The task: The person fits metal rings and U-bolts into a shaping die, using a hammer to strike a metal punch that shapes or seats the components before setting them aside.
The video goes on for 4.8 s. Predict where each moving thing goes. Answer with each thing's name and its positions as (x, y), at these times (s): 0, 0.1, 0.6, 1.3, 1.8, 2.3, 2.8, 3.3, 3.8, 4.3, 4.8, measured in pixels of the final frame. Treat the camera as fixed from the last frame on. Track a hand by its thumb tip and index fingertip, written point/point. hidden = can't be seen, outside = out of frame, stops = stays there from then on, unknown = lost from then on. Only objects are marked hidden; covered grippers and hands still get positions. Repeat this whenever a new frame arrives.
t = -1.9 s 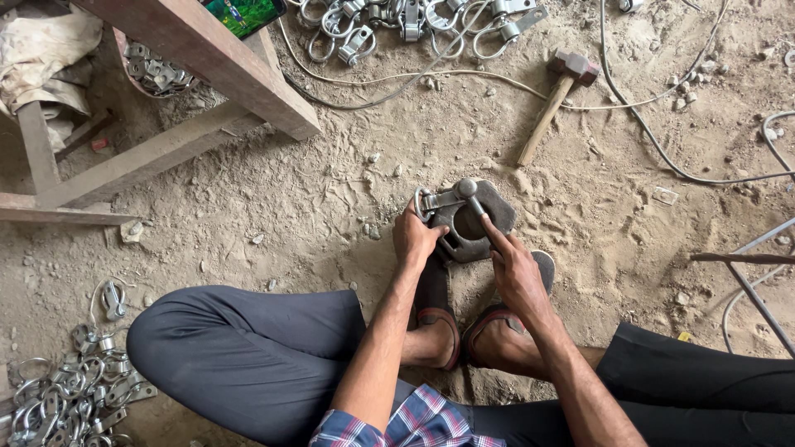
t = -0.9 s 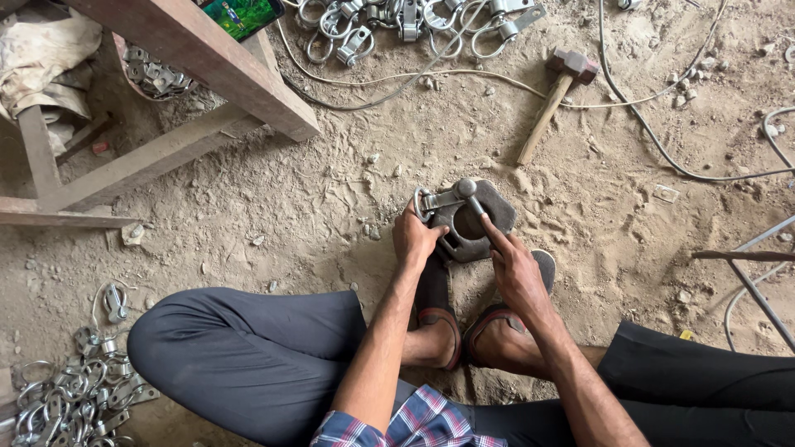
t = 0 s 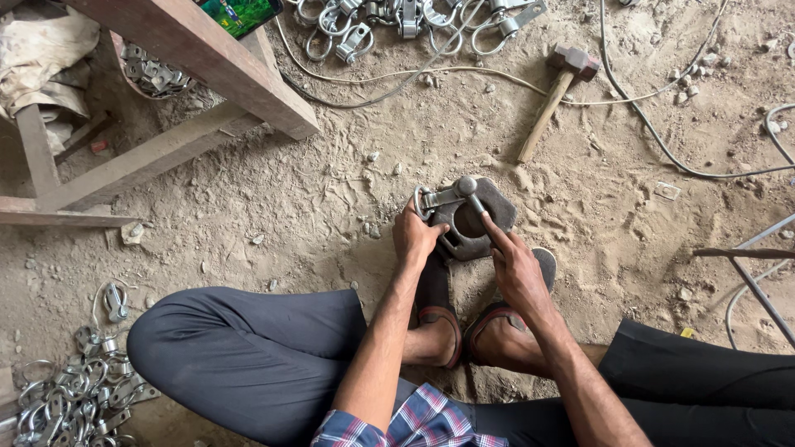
left hand: (450, 226)/(424, 198) (449, 226)/(424, 198) (444, 210)/(424, 200) (438, 201)/(418, 201) (438, 203)/(415, 200) (440, 200)/(418, 202) (438, 204)/(421, 206) (448, 234)/(424, 188) stops

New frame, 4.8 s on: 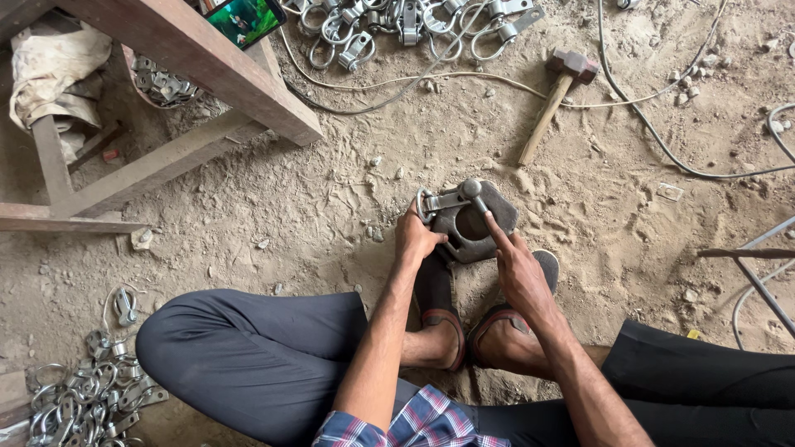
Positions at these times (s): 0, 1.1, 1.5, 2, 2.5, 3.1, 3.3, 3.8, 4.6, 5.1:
left hand: (449, 238)/(423, 195) (439, 209)/(421, 208) (440, 209)/(422, 206) (443, 207)/(427, 204) (451, 230)/(433, 200) (451, 233)/(425, 195) (452, 230)/(428, 194) (443, 204)/(430, 202) stops

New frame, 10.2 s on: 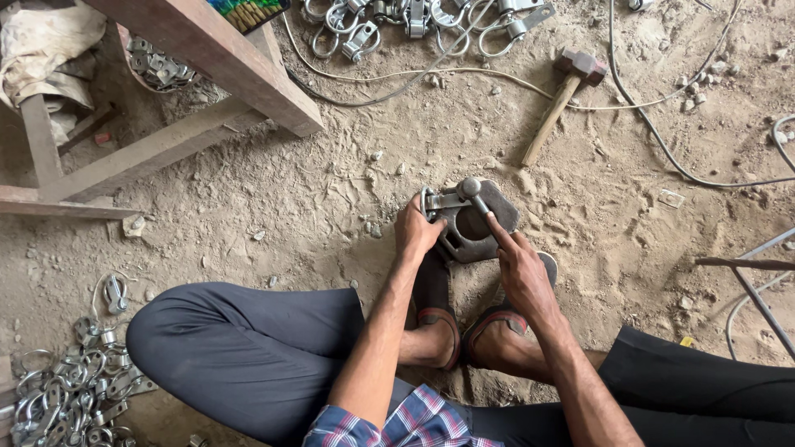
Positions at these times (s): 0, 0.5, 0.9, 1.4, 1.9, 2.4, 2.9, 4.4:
left hand: (446, 220)/(426, 196) (448, 220)/(427, 197) (437, 204)/(430, 205) (439, 207)/(429, 208) (437, 205)/(427, 203) (438, 201)/(430, 203) (434, 206)/(423, 207) (431, 209)/(420, 213)

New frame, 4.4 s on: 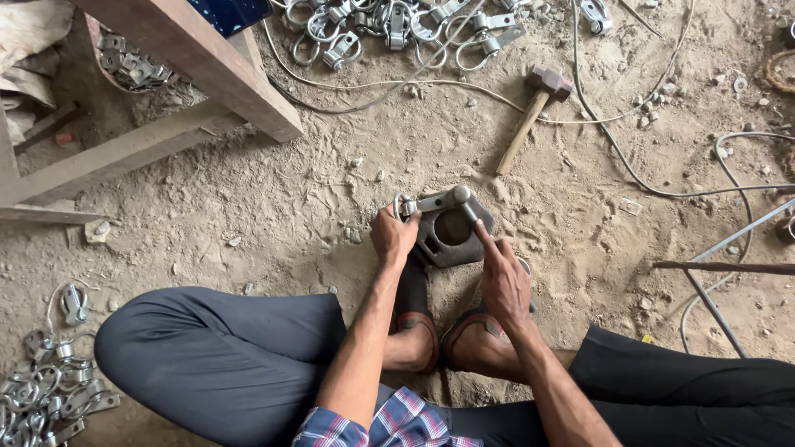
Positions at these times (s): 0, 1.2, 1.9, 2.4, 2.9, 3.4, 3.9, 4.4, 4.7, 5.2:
left hand: (418, 213)/(407, 217) (420, 206)/(396, 207) (421, 208)/(402, 212) (418, 211)/(405, 214) (430, 233)/(408, 206) stops
right hand: (489, 253)/(484, 221) (482, 249)/(475, 220) (491, 261)/(479, 228) (486, 252)/(481, 224) (478, 262)/(473, 225) (478, 259)/(483, 222) (481, 260)/(475, 224) (476, 258)/(470, 225) (474, 259)/(467, 225) (471, 262)/(464, 226)

